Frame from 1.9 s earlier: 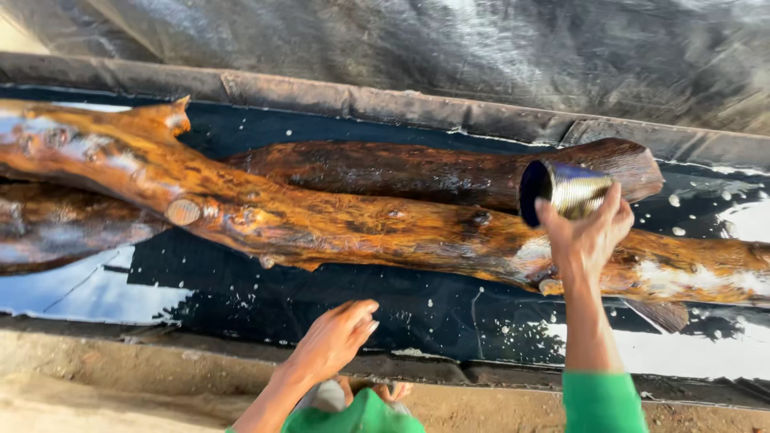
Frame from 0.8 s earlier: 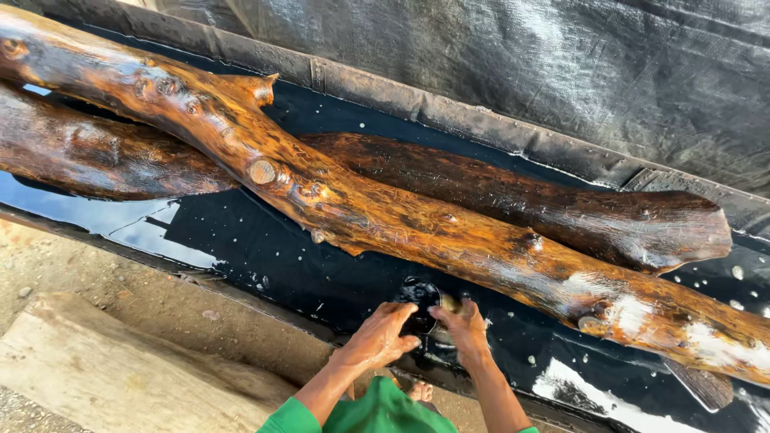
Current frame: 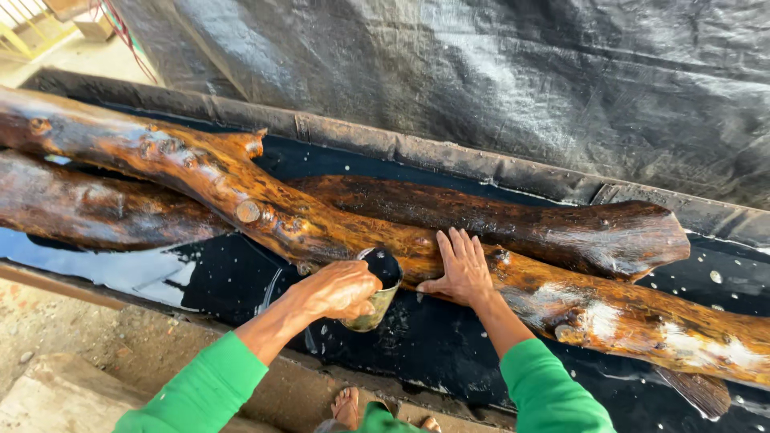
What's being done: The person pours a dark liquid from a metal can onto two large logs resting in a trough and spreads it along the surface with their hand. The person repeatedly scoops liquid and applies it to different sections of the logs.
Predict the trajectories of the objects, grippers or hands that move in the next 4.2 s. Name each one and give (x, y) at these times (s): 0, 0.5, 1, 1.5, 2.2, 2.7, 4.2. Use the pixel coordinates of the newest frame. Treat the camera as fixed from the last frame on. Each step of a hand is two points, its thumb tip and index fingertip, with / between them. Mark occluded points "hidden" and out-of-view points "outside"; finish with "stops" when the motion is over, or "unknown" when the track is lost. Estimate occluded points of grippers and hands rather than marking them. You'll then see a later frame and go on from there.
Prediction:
ribbed metal can: (373, 292) (396, 297) (319, 282) (379, 297) (271, 266) (376, 294) (345, 307)
left hand: (368, 311)/(359, 298) (400, 302)/(384, 290) (336, 279)/(317, 268) (396, 293)/(373, 283) (292, 253)/(275, 250) (399, 287)/(391, 275) (359, 302)/(339, 295)
right hand: (419, 289)/(441, 229) (432, 262)/(445, 220) (414, 287)/(445, 230) stops

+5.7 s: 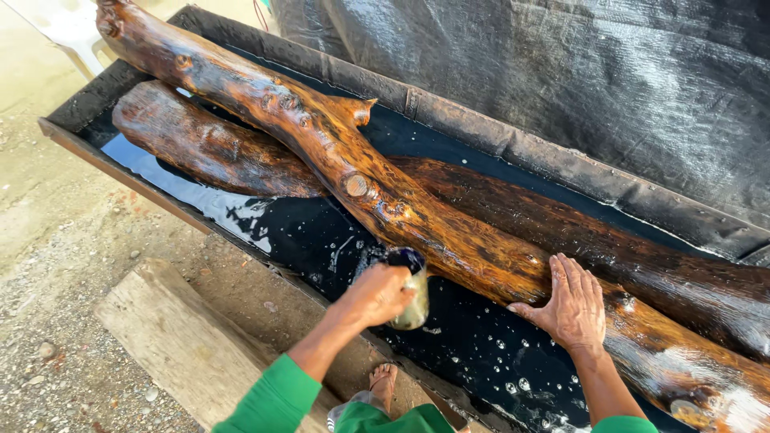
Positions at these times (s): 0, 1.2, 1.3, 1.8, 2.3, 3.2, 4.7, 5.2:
ribbed metal can: (407, 291) (324, 190) (333, 199) (469, 300) (617, 364) (535, 380) outside outside
left hand: (413, 294)/(401, 290) (347, 170)/(328, 164) (360, 180)/(341, 173) (508, 291)/(490, 276) (673, 369)/(645, 349) (544, 359)/(529, 362) outside/(693, 422) outside/(713, 414)
right hand: (510, 309)/(555, 256) (511, 307)/(560, 255) (513, 306)/(560, 254) (520, 310)/(568, 258) (615, 366)/(669, 323) (644, 385)/(706, 331) (681, 403)/(743, 354) outside

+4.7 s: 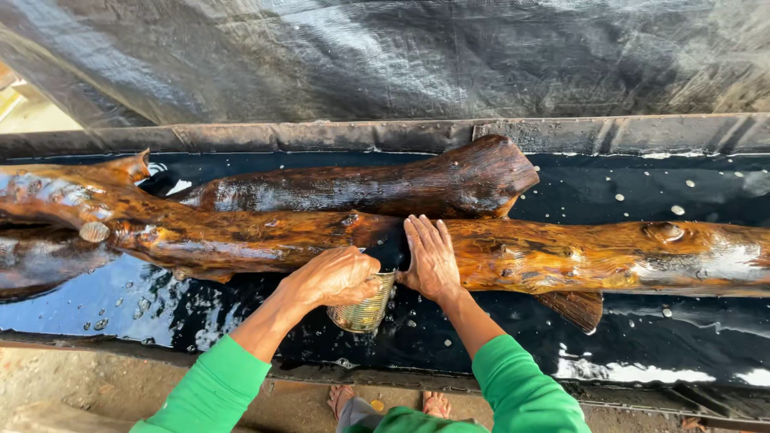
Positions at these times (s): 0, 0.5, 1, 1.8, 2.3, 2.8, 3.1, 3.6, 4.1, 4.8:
ribbed metal can: (363, 298) (368, 293) (447, 288) (344, 282) (429, 287) (358, 327) (370, 323) (353, 327) (319, 269) (415, 198)
left hand: (373, 288)/(355, 284) (383, 278)/(371, 271) (478, 281)/(465, 266) (373, 262)/(358, 259) (462, 269)/(447, 261) (355, 305)/(348, 312) (354, 300)/(359, 306) (349, 308)/(339, 314) (324, 260)/(311, 260) (441, 184)/(434, 175)
right hand: (392, 276)/(407, 218) (422, 294)/(436, 225) (475, 280)/(486, 221) (473, 283)/(492, 225) (474, 288)/(492, 226) (473, 282)/(490, 226) (473, 282)/(489, 227) (469, 282)/(487, 227) (472, 278)/(491, 223) (473, 280)/(495, 224)

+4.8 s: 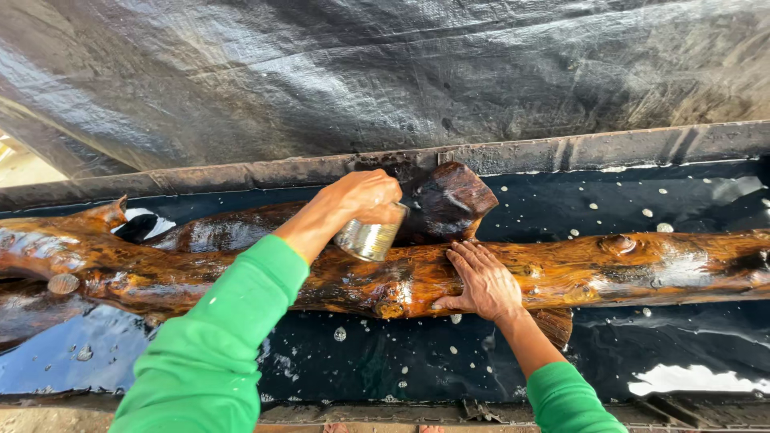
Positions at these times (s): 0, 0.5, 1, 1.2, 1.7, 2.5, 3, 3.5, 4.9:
ribbed metal can: (371, 230) (429, 202) (354, 210) (321, 221) (261, 257) (350, 353) (343, 350) (317, 350) (546, 328)
left hand: (394, 215)/(388, 206) (458, 174)/(447, 170) (387, 182)/(373, 176) (356, 194)/(341, 187) (282, 222)/(259, 227) (335, 340)/(332, 336) (338, 342)/(322, 332) (313, 368)/(319, 353) (549, 324)/(537, 316)
right hand: (435, 306)/(453, 249) (437, 303)/(453, 246) (436, 304)/(453, 246) (436, 304)/(454, 247) (436, 304)/(450, 248) (433, 305)/(446, 251) (432, 305)/(447, 252) (432, 286)/(451, 246) (570, 312)/(583, 246)

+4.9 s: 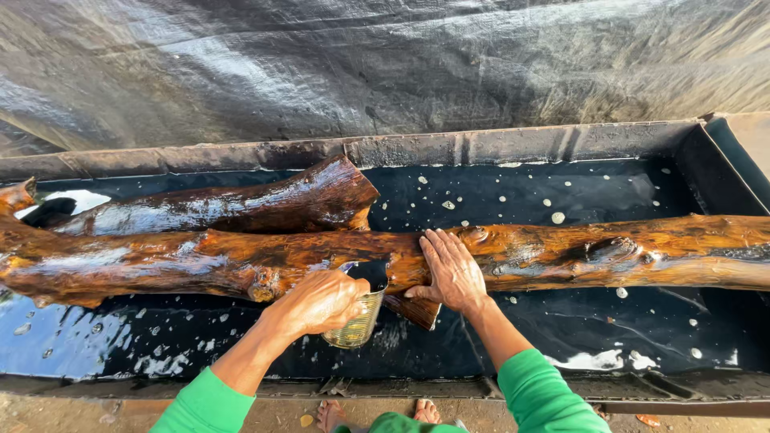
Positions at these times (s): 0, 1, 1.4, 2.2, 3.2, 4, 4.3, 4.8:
ribbed metal can: (356, 310) (322, 317) (372, 313) (360, 316) (447, 352) (473, 326) (487, 319) (516, 315)
left hand: (358, 308)/(350, 300) (336, 302)/(327, 294) (387, 300)/(379, 288) (380, 303)/(373, 294) (469, 333)/(454, 329) (513, 333)/(511, 332) (507, 335)/(506, 333) (503, 337)/(504, 337)
right hand: (409, 297)/(426, 236) (410, 298)/(427, 237) (417, 298)/(425, 238) (420, 294)/(423, 238) (545, 292)/(542, 235) (574, 288)/(575, 232) stops

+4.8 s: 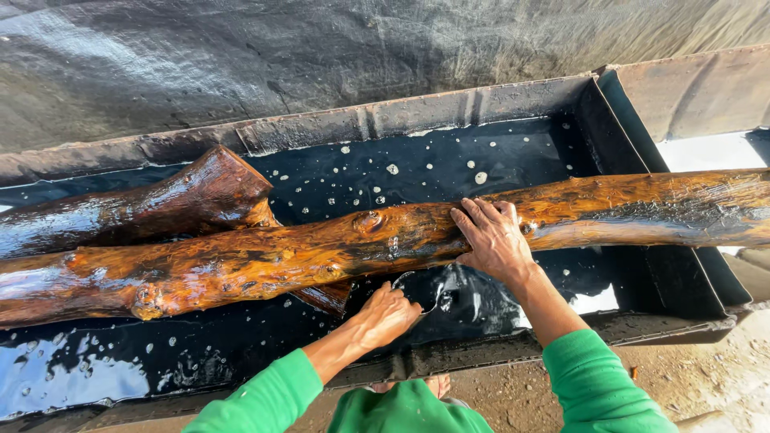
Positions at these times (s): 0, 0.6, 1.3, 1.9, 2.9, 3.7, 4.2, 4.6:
ribbed metal can: (415, 293) (420, 290) (408, 291) (400, 291) (403, 291) (406, 292) (415, 286) (410, 286)
left hand: (403, 317)/(405, 316) (415, 300)/(411, 291) (405, 293)/(403, 286) (401, 293)/(399, 283) (406, 286)/(406, 276) (408, 279)/(410, 272) (430, 274)/(437, 268) (425, 274)/(432, 267)
right hand: (460, 264)/(456, 207) (453, 262)/(454, 205) (442, 264)/(455, 203) (444, 261)/(457, 203) (440, 260)/(458, 205) (443, 260)/(459, 204) stops

